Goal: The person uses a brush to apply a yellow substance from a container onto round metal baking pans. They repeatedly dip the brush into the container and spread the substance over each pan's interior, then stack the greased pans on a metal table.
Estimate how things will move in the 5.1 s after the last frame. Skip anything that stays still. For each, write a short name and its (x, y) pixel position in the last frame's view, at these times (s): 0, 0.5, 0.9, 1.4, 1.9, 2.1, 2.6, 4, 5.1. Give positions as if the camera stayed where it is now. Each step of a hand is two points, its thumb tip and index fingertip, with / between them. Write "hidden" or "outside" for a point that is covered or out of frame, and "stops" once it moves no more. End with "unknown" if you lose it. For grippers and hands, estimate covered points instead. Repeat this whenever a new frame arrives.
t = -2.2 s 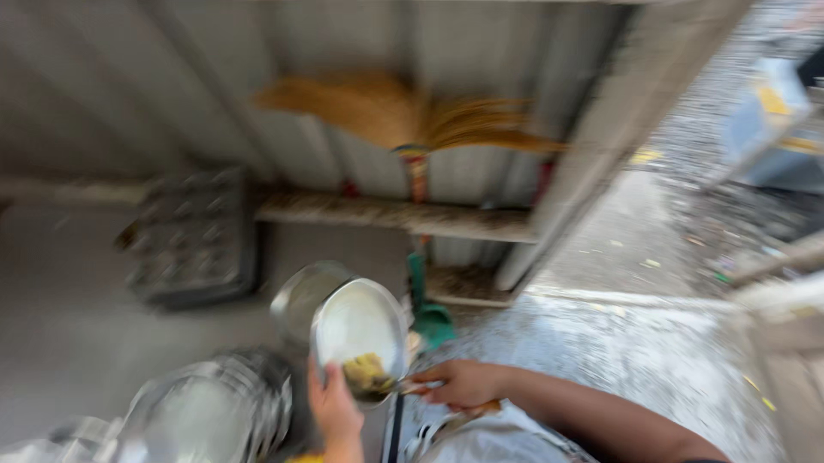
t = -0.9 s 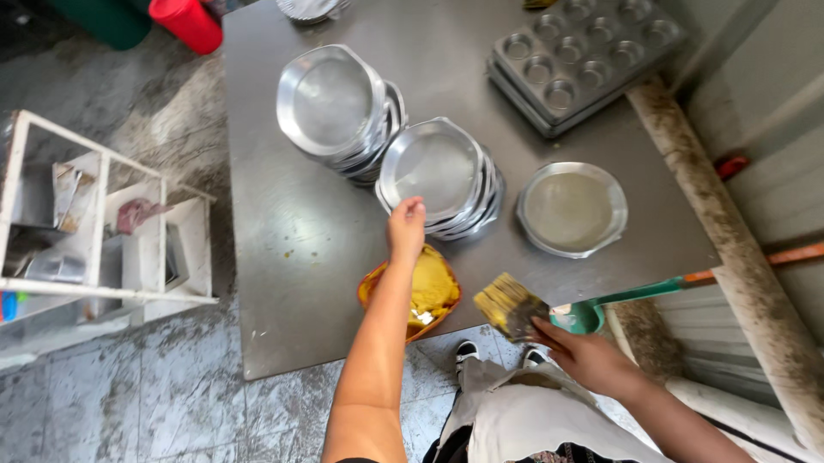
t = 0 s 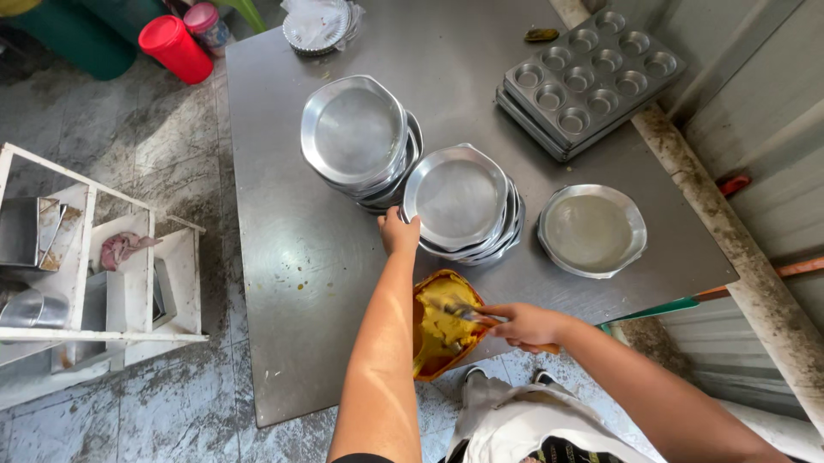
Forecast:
wide brush with orange handle: (484, 319) (607, 313) (593, 261) (626, 270) (630, 310) (620, 275) (585, 323) (639, 308) (637, 286)
round metal baking pan: (455, 198) (457, 202) (577, 247) (602, 262) (567, 261) (603, 267) (600, 257) (589, 257) (598, 257)
left hand: (417, 219)/(397, 209) (412, 206)/(405, 200) (526, 236)/(522, 209) (553, 248)/(557, 220) (532, 245)/(535, 218) (561, 264)/(565, 233) (567, 278)/(568, 244) (545, 245)/(551, 220) (566, 243)/(563, 223)
right hand: (495, 335)/(477, 312) (632, 340)/(607, 324) (596, 301)/(602, 252) (623, 312)/(628, 263) (661, 348)/(627, 300) (643, 321)/(627, 272) (599, 344)/(585, 330) (648, 346)/(644, 301) (640, 313)/(640, 286)

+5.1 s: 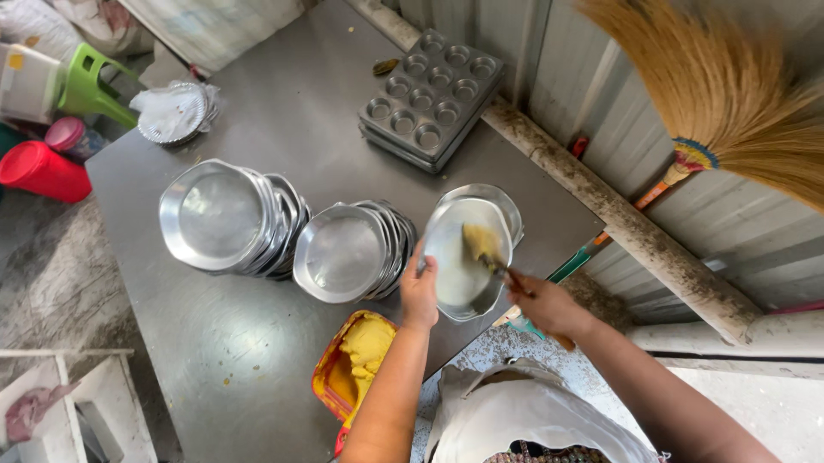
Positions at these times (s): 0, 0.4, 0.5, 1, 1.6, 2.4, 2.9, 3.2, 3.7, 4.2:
wide brush with orange handle: (502, 271) (555, 296) (574, 298) (582, 316) (618, 311) (563, 329) (452, 361) (377, 356) (386, 362) (449, 284)
round metal baking pan: (465, 257) (464, 234) (465, 229) (475, 218) (483, 210) stops
round metal baking pan: (340, 253) (340, 253) (340, 253) (340, 253) (340, 253) (346, 244) (344, 254) (323, 282) (301, 305) (407, 282)
left hand: (431, 257)/(427, 238) (423, 237)/(418, 232) (426, 233)/(419, 230) (450, 231)/(431, 229) (343, 259)/(313, 253) (329, 278)/(306, 279) (308, 290)/(291, 285) (273, 326)/(261, 314) (258, 352)/(241, 340) (363, 299)/(357, 277)
right hand: (511, 295)/(506, 270) (564, 322)/(557, 313) (582, 325)/(577, 324) (590, 343)/(580, 325) (620, 343)/(619, 310) (564, 357)/(557, 328) (466, 388)/(451, 346) (404, 376)/(381, 350) (410, 379)/(388, 358) (458, 316)/(442, 269)

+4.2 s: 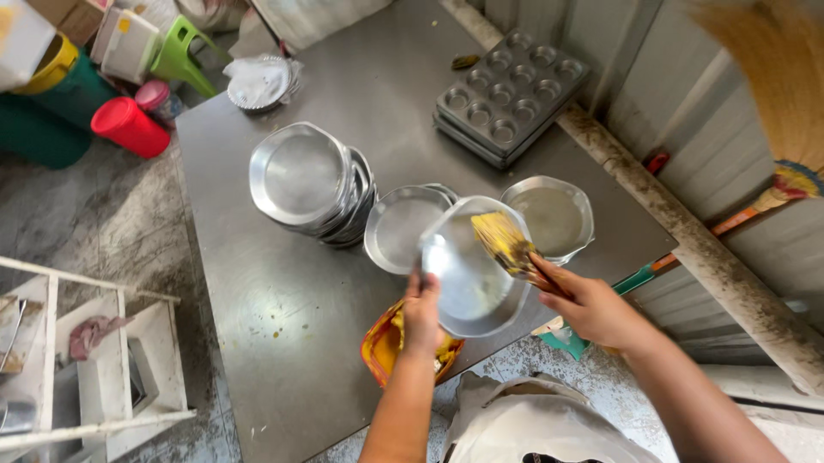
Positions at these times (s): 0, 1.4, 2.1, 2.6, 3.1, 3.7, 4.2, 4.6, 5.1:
wide brush with orange handle: (530, 268) (582, 247) (550, 311) (562, 260) (571, 268) (611, 270) (586, 273) (592, 299) (593, 265)
round metal baking pan: (474, 266) (535, 259) (542, 260) (520, 256) (537, 264) (528, 249) (566, 240) (541, 225) (547, 225)
left hand: (432, 274)/(426, 253) (517, 267)/(510, 235) (496, 258)/(500, 234) (484, 255)/(478, 231) (498, 258)/(496, 234) (502, 245)/(499, 221) (548, 251)/(544, 222) (523, 240)/(517, 214) (525, 251)/(517, 226)
right hand: (535, 300)/(525, 252) (590, 276)/(581, 242) (576, 317)/(556, 319) (574, 300)/(568, 270) (575, 303)/(571, 263) (646, 300)/(603, 269) (593, 294)/(589, 271) (619, 304)/(590, 305) (607, 267)/(616, 284)

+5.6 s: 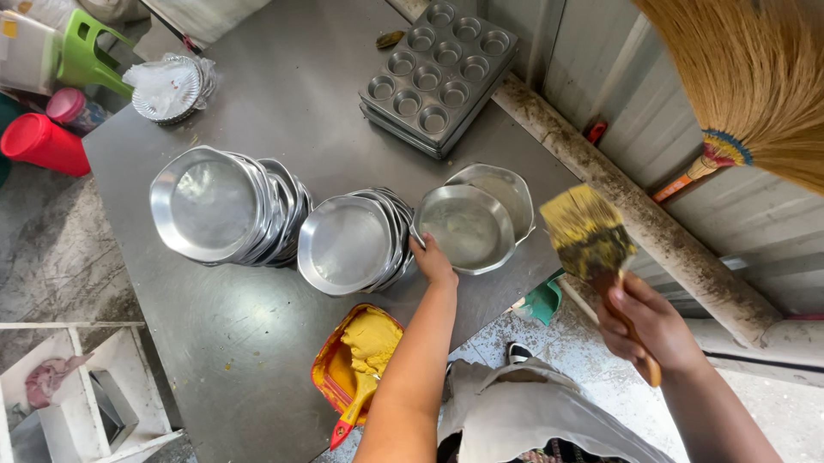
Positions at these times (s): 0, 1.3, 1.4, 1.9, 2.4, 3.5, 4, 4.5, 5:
wide brush with orange handle: (601, 264) (379, 352) (382, 359) (385, 365) (460, 293) (461, 348) (459, 296) (465, 342) (479, 271)
round metal baking pan: (344, 244) (344, 244) (344, 244) (343, 252) (355, 264) (412, 306) (411, 309) (420, 300) (412, 288)
left hand: (426, 232)/(417, 227) (314, 330)/(315, 321) (318, 314)/(314, 307) (317, 288)/(311, 294) (323, 276)/(315, 260) (372, 302)/(378, 270) (396, 324)/(384, 291) (384, 301)/(390, 268) (385, 293)/(382, 260)
right hand: (615, 289)/(602, 283) (409, 370)/(384, 350) (408, 370)/(387, 352) (408, 378)/(384, 356) (475, 317)/(465, 299) (502, 368)/(450, 337) (467, 331)/(463, 286) (487, 358)/(481, 362) (484, 316)/(480, 274)

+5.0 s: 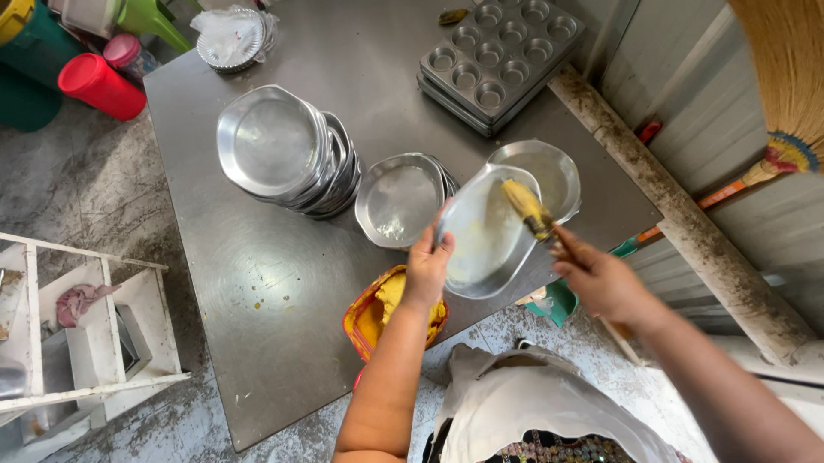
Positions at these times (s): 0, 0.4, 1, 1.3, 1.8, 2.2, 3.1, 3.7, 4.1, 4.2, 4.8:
wide brush with orange handle: (546, 231) (529, 274) (541, 275) (558, 229) (594, 289) (653, 306) (418, 307) (451, 299) (536, 283) (537, 270) (534, 245)
round metal baking pan: (488, 231) (484, 241) (515, 242) (498, 229) (507, 208) (538, 180) stops
round metal baking pan: (400, 201) (400, 201) (400, 201) (400, 201) (400, 201) (400, 201) (400, 201) (406, 206) (400, 199) (416, 203) (486, 236)
left hand: (455, 236)/(454, 206) (452, 240)/(452, 213) (492, 248)/(497, 218) (488, 241)/(489, 209) (470, 205)/(463, 196) (507, 204)/(486, 197) (369, 271)/(366, 262) (380, 233)/(365, 232) (368, 217)/(358, 210) (381, 211)/(368, 196) (455, 242)/(446, 218)
right hand: (545, 275)/(544, 235) (545, 306)/(539, 266) (559, 302)/(545, 271) (570, 265)/(565, 235) (611, 310)/(601, 305) (670, 325)/(670, 333) (441, 325)/(418, 301) (473, 312)/(453, 295) (557, 309)/(539, 299) (552, 296)/(543, 284) (548, 291)/(541, 249)

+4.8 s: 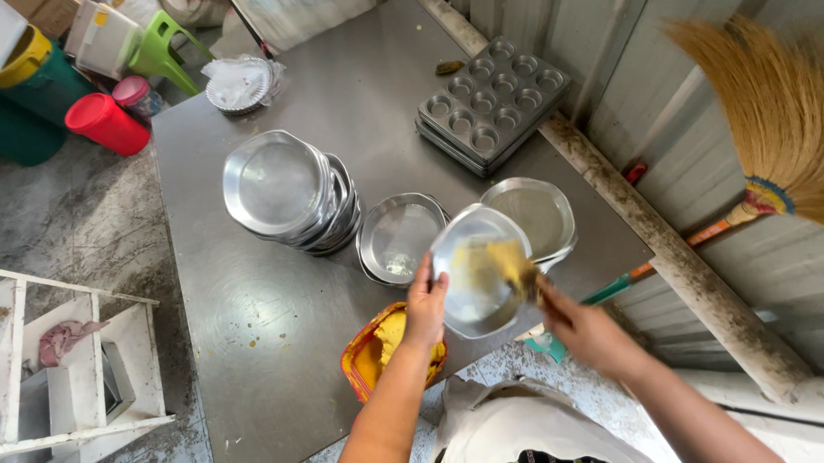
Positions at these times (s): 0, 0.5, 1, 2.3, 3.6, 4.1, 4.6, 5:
wide brush with orange handle: (525, 279) (523, 321) (546, 258) (545, 268) (538, 274) (543, 290) (626, 309) (655, 330)
round metal baking pan: (479, 270) (494, 272) (509, 271) (491, 276) (518, 277) (537, 244) (510, 232) (525, 220)
left hand: (449, 275)/(440, 251) (456, 262)/(457, 239) (488, 282)/(484, 252) (452, 272)/(447, 249) (484, 274)/(480, 250) (514, 274)/(506, 246) (468, 234)/(458, 228) (497, 228)/(473, 229)
right hand: (540, 326)/(532, 283) (573, 336)/(521, 311) (557, 293)/(544, 253) (552, 303)/(547, 265) (570, 307)/(546, 270) (555, 299)/(542, 303) (650, 323)/(637, 342) (679, 345)/(658, 350)

